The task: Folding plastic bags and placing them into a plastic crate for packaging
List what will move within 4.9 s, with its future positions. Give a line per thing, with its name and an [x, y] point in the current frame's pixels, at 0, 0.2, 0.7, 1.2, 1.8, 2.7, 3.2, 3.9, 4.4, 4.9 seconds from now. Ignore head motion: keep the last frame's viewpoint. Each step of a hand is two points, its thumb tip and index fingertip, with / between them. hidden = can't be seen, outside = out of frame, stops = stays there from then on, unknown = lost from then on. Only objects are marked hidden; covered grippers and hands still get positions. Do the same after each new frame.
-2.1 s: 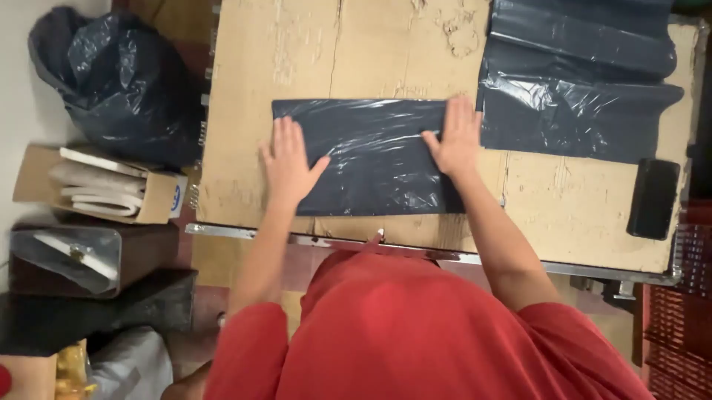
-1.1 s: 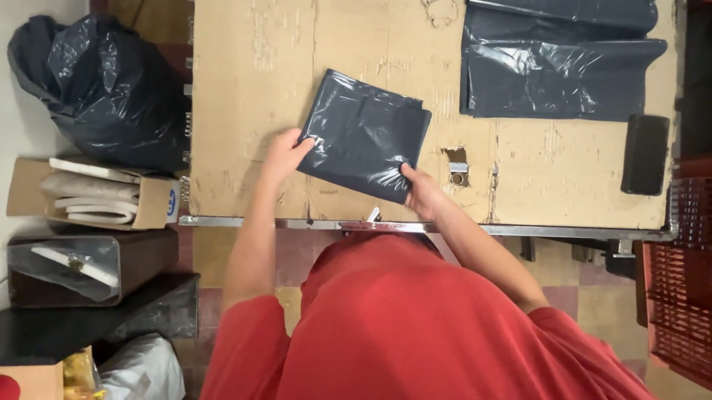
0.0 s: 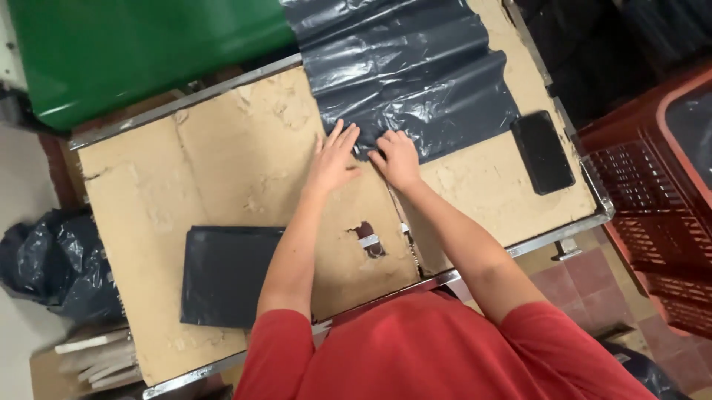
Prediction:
black plastic bag: [400, 72] [410, 70] [400, 113] [435, 294] [393, 140] [395, 134] [403, 192] [408, 199] [407, 200] [401, 198]
left hand: [357, 173]/[358, 130] [371, 155]/[371, 138] [372, 186]/[393, 161] outside [299, 106]/[297, 106] [402, 151]/[394, 134] [276, 167]/[303, 166] [411, 236]/[409, 203] [409, 206]/[399, 171] [355, 270]/[352, 264]
right hand: [368, 155]/[378, 151] [377, 148]/[385, 144] [413, 171]/[419, 154] outside/[676, 321] [454, 91]/[452, 86] [425, 49]/[436, 33] [484, 208]/[480, 206] [383, 247]/[386, 205] [370, 199]/[381, 164] [395, 255]/[394, 213]

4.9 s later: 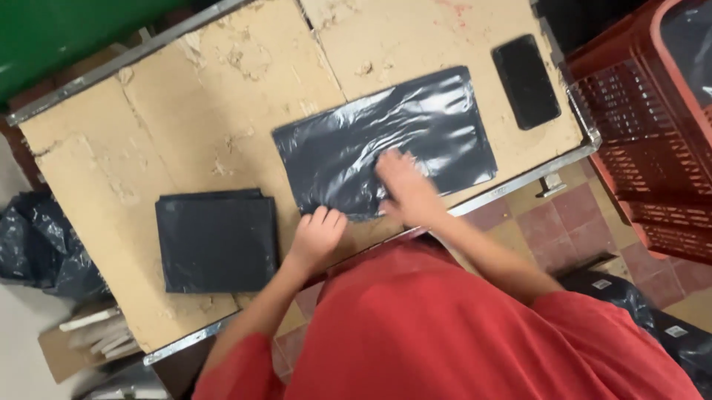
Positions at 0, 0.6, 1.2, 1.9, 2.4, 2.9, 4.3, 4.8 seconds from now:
black plastic bag: [384, 144] [430, 141] [435, 146] [212, 250] [216, 245] [298, 234] [685, 56] [693, 54]
left hand: [343, 225]/[341, 220] [362, 120]/[365, 139] [392, 142]/[378, 132] [165, 259]/[150, 274] [182, 225]/[163, 223] [251, 196]/[203, 191] [468, 159]/[468, 159] [453, 164]/[453, 162]
right hand: [384, 207]/[379, 163] [462, 180]/[454, 187] [458, 171]/[465, 171] [255, 226]/[256, 214] [258, 223]/[264, 184] [327, 218]/[321, 206] [690, 95]/[691, 86] [708, 82]/[696, 99]

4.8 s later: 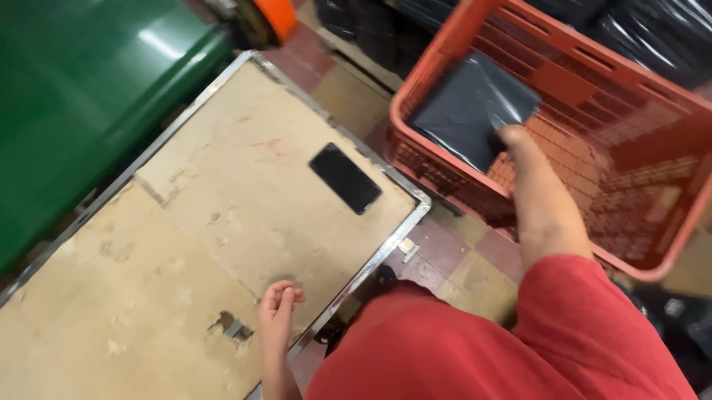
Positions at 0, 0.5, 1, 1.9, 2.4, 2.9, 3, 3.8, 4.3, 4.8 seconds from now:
black plastic bag: [473, 111] [412, 159] hidden hidden hidden hidden hidden hidden hidden hidden
black plastic bag: hidden hidden hidden outside [46, 369] [88, 368] [85, 373] [78, 398] outside outside
black plastic bag: hidden hidden hidden [83, 134] [150, 244] stops
left hand: [288, 290]/[293, 285] [174, 322]/[177, 319] [26, 337]/[55, 322] outside/[1, 334] outside [86, 357]/[73, 339] [81, 372]/[81, 360] outside outside outside
right hand: [496, 127]/[502, 137] [318, 170]/[314, 168] [196, 224]/[195, 224] [163, 175]/[170, 180] [167, 353]/[164, 342] [206, 347]/[195, 338] [203, 349]/[194, 341] [186, 351]/[191, 337] [171, 350]/[184, 346] [131, 355]/[166, 345]

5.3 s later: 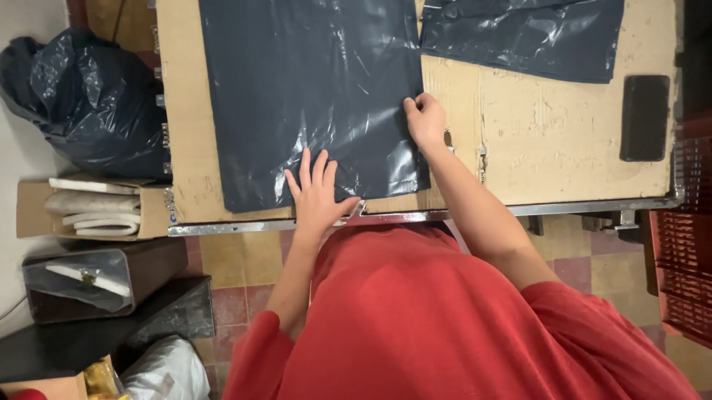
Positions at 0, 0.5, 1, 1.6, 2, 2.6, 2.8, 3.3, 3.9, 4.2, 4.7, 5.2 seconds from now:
black plastic bag: [317, 102] [321, 104] [342, 156] [332, 47] [338, 61] [335, 61] [330, 47] [341, 113] [343, 113] [343, 125] [339, 121] [347, 146]
left hand: [358, 200]/[334, 164] [373, 215]/[347, 167] [199, 315]/[205, 280] outside [235, 16]/[228, 31] [280, 15]/[268, 2] [315, 10]/[325, 22] [218, 84]/[249, 79] [355, 145]/[341, 112] [317, 124]/[282, 98] [304, 190]/[271, 148] [325, 153]/[333, 165]
right hand: [408, 100]/[412, 107] [399, 124]/[421, 94] [509, 182]/[480, 166] outside outside outside outside [424, 112]/[420, 111] [343, 151]/[346, 104] [360, 112]/[381, 68] [388, 97]/[415, 53] [362, 210]/[352, 200]

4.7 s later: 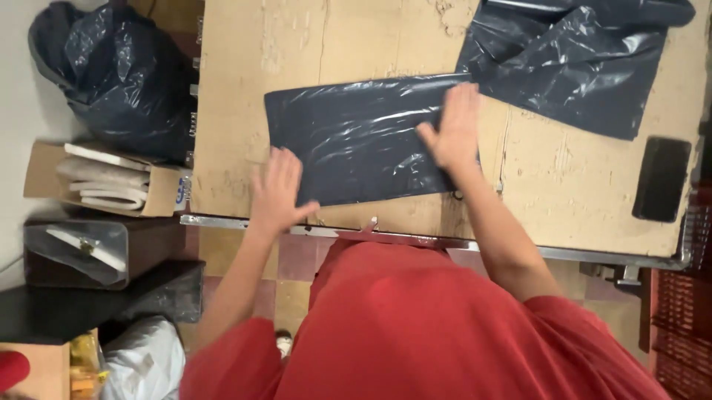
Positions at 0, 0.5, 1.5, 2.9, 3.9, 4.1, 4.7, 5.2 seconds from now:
black plastic bag: [367, 141] [372, 168] [322, 144] stops
black plastic bag: [573, 61] [573, 61] [519, 57] [514, 89] [464, 125] [460, 130] [461, 134] [461, 165]
left hand: [323, 203]/[297, 157] [348, 170]/[355, 183] [528, 53]/[521, 46] [460, 122]/[476, 111] [485, 5]/[463, 15] [467, 31]/[454, 32] [561, 85]/[558, 74] [427, 58]/[463, 76]
right hand: [417, 124]/[452, 88] [377, 231]/[368, 220] [664, 91]/[662, 91] [693, 157]/outside [635, 73]/[633, 69] [627, 79]/[637, 68] [620, 42]/[631, 36] [607, 197]/[605, 194]

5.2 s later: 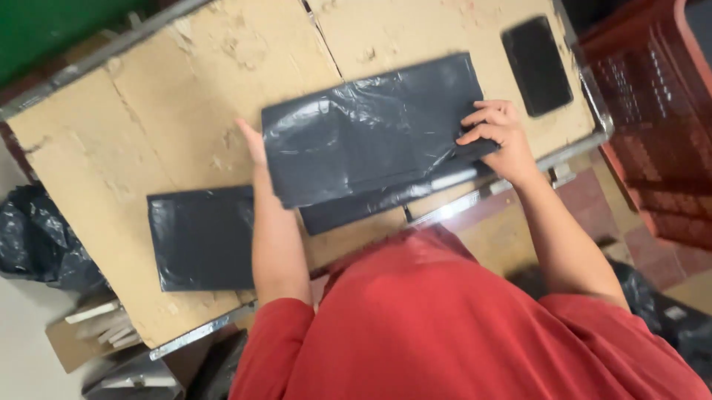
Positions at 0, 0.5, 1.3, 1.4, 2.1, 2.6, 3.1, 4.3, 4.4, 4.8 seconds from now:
black plastic bag: [378, 139] [379, 143] [378, 141] [382, 144] [399, 162] [422, 138] [379, 197] [249, 258] [283, 253] outside
left hand: [239, 109]/[288, 97] [295, 145]/[263, 129] [366, 145]/[342, 109] [342, 161]/[305, 132] [378, 148]/[383, 165] [370, 129]/[347, 127] [301, 267]/[292, 259] [223, 260]/[205, 251] [231, 253]/[239, 257] [331, 166]/[320, 154]
right hand: [467, 141]/[460, 142] [476, 170]/[464, 159] [356, 133]/[358, 96] [392, 116]/[407, 73] [428, 212]/[427, 221] [449, 163]/[445, 163] [405, 175]/[413, 161] [275, 251]/[253, 201] [315, 231]/[297, 212] outside

